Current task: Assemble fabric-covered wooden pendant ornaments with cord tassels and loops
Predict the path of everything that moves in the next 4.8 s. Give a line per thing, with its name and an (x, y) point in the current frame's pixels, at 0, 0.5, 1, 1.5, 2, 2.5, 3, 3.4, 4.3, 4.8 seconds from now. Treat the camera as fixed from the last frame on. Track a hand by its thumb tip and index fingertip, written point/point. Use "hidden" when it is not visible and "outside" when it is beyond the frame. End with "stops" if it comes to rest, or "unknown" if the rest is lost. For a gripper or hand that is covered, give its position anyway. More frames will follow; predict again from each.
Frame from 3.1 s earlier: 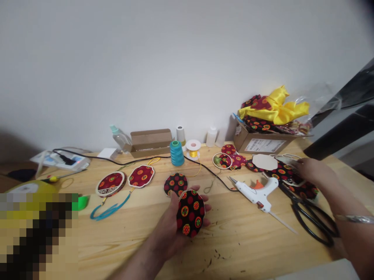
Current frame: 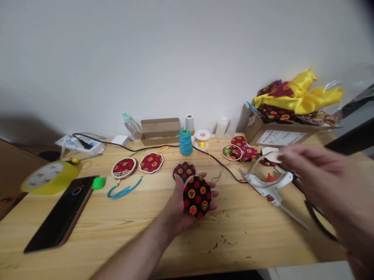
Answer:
black patterned fabric pad: (198, 197) (198, 197) (202, 199) (203, 203) (199, 194) (198, 194) (199, 200) stops
thin scalloped wooden frame: (266, 168) (205, 200) (203, 199) (204, 203) (199, 194) (198, 194) (199, 201) stops
left hand: (179, 173)/(205, 174) (182, 174)/(204, 176) (184, 176)/(213, 185) (186, 177)/(217, 186) (181, 174)/(206, 174) (178, 173)/(208, 173) (180, 173)/(209, 175) (180, 173)/(210, 180) stops
right hand: (285, 155)/(280, 152) (207, 179)/(206, 182) (207, 179)/(205, 182) (205, 181)/(204, 183) (197, 219)/(199, 170) (198, 218)/(197, 174) (204, 216)/(194, 181) stops

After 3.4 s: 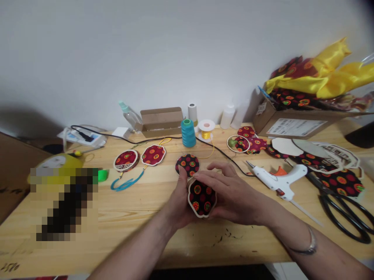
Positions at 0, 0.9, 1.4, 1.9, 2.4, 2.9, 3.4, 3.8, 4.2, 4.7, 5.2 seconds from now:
black patterned fabric pad: (202, 196) (203, 196) (203, 197) (202, 196) (203, 198) (207, 193) (206, 193) (207, 192) (223, 233) (226, 250) (224, 245)
thin scalloped wooden frame: (202, 197) (203, 196) (203, 197) (202, 197) (203, 199) (207, 193) (207, 193) (207, 192) (224, 233) (225, 251) (224, 246)
left hand: (182, 167)/(215, 173) (183, 166)/(213, 173) (184, 166)/(213, 173) (190, 167)/(214, 175) (187, 167)/(217, 175) (206, 180)/(214, 175) (214, 193)/(214, 182) (215, 193)/(214, 182) (228, 246)/(240, 234) (226, 268)/(242, 258) (226, 262)/(242, 251)
right hand: (208, 212)/(195, 177) (207, 210)/(196, 176) (207, 211)/(196, 176) (206, 212)/(197, 173) (206, 215)/(195, 177) (208, 209)/(200, 169) (207, 206)/(200, 170) (208, 216)/(203, 165) (206, 175)/(207, 165) (181, 179)/(191, 154) (194, 174)/(201, 145)

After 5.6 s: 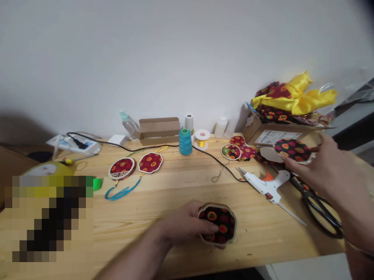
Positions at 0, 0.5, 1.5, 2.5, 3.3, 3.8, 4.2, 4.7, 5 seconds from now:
black patterned fabric pad: (217, 224) (211, 207) (208, 203) (205, 201) stops
thin scalloped wooden frame: (217, 224) (211, 207) (208, 203) (206, 201) (205, 200) (192, 186) (180, 183) stops
wooden lattice backing: (217, 229) (211, 211) hidden hidden hidden (206, 203) stops
dark patterned fabric disc: (293, 150) (298, 163) stops
left hand: (222, 236)/(231, 226) (216, 212)/(221, 200) (197, 201)/(202, 192) (195, 198)/(192, 191) (206, 215)/(202, 178) (199, 196)/(188, 168) (197, 193)/(185, 168) (205, 209)/(205, 193) (204, 203)/(206, 194)
right hand: (282, 155)/(313, 138) (223, 188)/(218, 188) (214, 191)/(214, 195) (228, 184)/(220, 183) (227, 184)/(221, 181) (230, 184)/(222, 181) (227, 184)/(220, 181) (224, 185)/(218, 182) (224, 187)/(218, 182)

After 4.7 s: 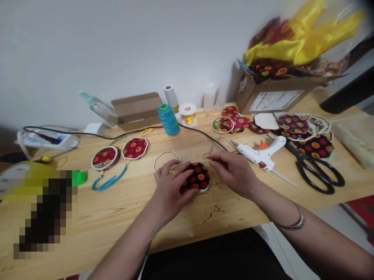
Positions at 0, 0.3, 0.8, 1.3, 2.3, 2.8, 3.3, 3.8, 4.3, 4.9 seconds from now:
black patterned fabric pad: (195, 178) (196, 177) (195, 178) (196, 177) (195, 179) (194, 179) (194, 180) (189, 174) (163, 159) (195, 180)
left hand: (195, 187)/(195, 171) (193, 182)/(195, 172) (198, 193)/(195, 170) (199, 188)/(194, 169) (201, 194)/(196, 170) (197, 188)/(193, 169) (202, 199)/(194, 165) (197, 188)/(183, 153) (150, 159)/(168, 148) (201, 193)/(190, 160)
right hand: (212, 161)/(206, 158) (212, 163)/(206, 159) (212, 163)/(205, 161) (211, 164)/(205, 161) (223, 193)/(202, 179) unknown

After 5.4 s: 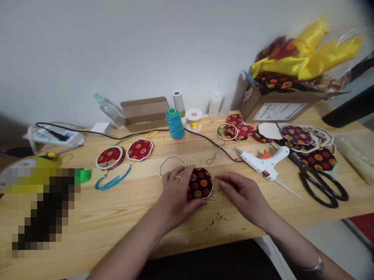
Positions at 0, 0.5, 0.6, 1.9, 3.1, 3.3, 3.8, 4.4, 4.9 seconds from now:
teal thread spool: (175, 124) (175, 124) (175, 124) (175, 124) (173, 126) (180, 129) (203, 148) (207, 155) (209, 138)
left hand: (202, 199)/(196, 165) (202, 202)/(195, 165) (202, 200)/(194, 165) (184, 162)/(188, 167) (203, 181)/(207, 181) (203, 182)/(207, 181) (176, 156)/(176, 142) (180, 155)/(179, 160) (183, 161)/(184, 168)
right hand: (221, 182)/(214, 178) (221, 188)/(211, 183) (221, 190)/(210, 186) (215, 151)/(215, 152) (169, 123)/(164, 111) (179, 124)/(172, 115) (209, 138)/(197, 126) (214, 148)/(199, 137) (213, 134)/(201, 122)

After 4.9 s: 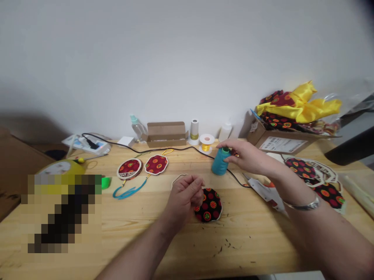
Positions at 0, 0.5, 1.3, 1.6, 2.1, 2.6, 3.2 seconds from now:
left hand: (201, 179)/(202, 186) (205, 181)/(207, 188) (211, 178)/(211, 186) (207, 172)/(207, 178) (202, 183)/(201, 190) (185, 186)/(184, 191) (197, 197)/(197, 204)
right hand: (226, 158)/(216, 147) (243, 164)/(229, 168) (232, 147)/(211, 162) (258, 108)/(218, 127) unknown

